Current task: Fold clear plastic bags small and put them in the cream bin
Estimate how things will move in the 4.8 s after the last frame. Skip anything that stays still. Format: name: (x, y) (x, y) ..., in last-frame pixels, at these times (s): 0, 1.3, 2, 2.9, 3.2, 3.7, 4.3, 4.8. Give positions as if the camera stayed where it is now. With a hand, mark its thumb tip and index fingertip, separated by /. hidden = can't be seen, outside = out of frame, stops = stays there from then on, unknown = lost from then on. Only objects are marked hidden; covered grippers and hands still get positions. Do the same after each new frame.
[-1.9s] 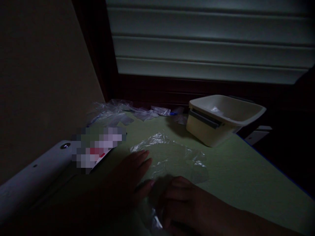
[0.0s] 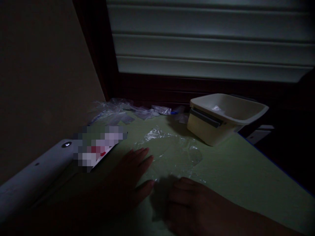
clear plastic bag: (171, 167) (169, 176) (168, 178) (176, 169) (176, 170) (176, 170) (172, 176) (172, 181)
left hand: (146, 178)/(154, 160) (148, 186)/(158, 165) (147, 181)/(158, 167) (158, 198)/(151, 205) (157, 198)/(150, 205) (154, 200)/(151, 203) (157, 226)/(156, 216) (156, 228)/(159, 224)
right hand: (163, 218)/(169, 226) (177, 173)/(168, 173) (175, 176)/(170, 177) (166, 222)/(162, 218) (163, 228)/(163, 223) (163, 230)/(172, 228) (181, 183)/(177, 191) (176, 182)/(176, 184)

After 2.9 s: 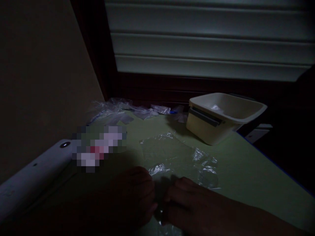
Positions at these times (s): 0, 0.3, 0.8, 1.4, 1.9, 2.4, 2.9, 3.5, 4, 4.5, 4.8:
clear plastic bag: (175, 169) (175, 169) (175, 169) (171, 175) (171, 181) (170, 182) (170, 182) (174, 166) (171, 169) (176, 164) (175, 163)
left hand: (156, 198)/(150, 204) (156, 198)/(148, 205) (153, 200)/(149, 203) (155, 225)/(154, 216) (154, 227)/(158, 224) (158, 225)/(160, 223) (157, 225)/(162, 219) (158, 232)/(157, 215) (161, 232)/(160, 217) (159, 227)/(155, 210) (159, 197)/(155, 195)
right hand: (165, 221)/(160, 217) (161, 227)/(161, 222) (161, 229)/(170, 227) (179, 182)/(175, 190) (175, 182)/(174, 184) (174, 175)/(173, 180) (175, 177)/(170, 184) (172, 192)/(166, 192) (171, 183)/(167, 185) (165, 200)/(160, 199) (163, 211)/(156, 191)

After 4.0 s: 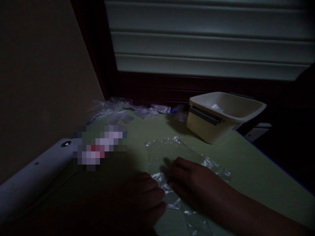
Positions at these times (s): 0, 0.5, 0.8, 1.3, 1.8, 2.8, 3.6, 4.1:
clear plastic bag: (172, 167) (177, 162) (176, 161) (176, 160) (170, 164) stops
left hand: (163, 227)/(162, 213) (161, 223)/(156, 207) (161, 194)/(156, 192) (154, 196)/(152, 195) (155, 189)/(151, 191) (152, 189)/(152, 194) (157, 193)/(151, 195) (156, 191)/(151, 194)
right hand: (172, 180)/(168, 183) (167, 197)/(162, 195) (165, 207)/(157, 188) (166, 202)/(159, 182) (170, 192)/(166, 186) (172, 206)/(159, 203) (164, 215)/(159, 198) (166, 197)/(164, 199)

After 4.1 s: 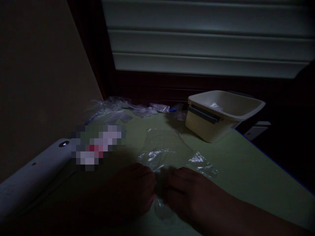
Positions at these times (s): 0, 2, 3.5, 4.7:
clear plastic bag: (168, 164) (168, 165) (168, 172) (170, 160)
right hand: (164, 197)/(162, 199) (168, 191)/(168, 204) (178, 166)/(169, 150) (166, 193)/(162, 193)

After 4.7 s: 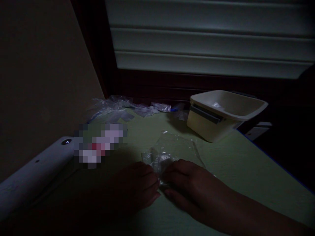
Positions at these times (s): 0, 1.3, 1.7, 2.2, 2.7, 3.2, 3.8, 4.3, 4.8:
clear plastic bag: (171, 159) (171, 157) (168, 161) (167, 162) (167, 169) (166, 169) (168, 165) stops
left hand: (159, 189)/(154, 189) (158, 188)/(152, 190) (157, 189)/(153, 189) (157, 186)/(149, 189) (153, 175)/(148, 181) (156, 179)/(155, 179) (158, 179)/(154, 180) (158, 179)/(154, 181) (156, 179)/(150, 184)
right hand: (167, 191)/(163, 190) (164, 196)/(158, 179) (169, 181)/(164, 167) (171, 175)/(169, 173) (172, 176)/(168, 178) (174, 178)/(167, 176) (184, 210)/(163, 197) (169, 197)/(163, 199) (165, 197)/(165, 198)

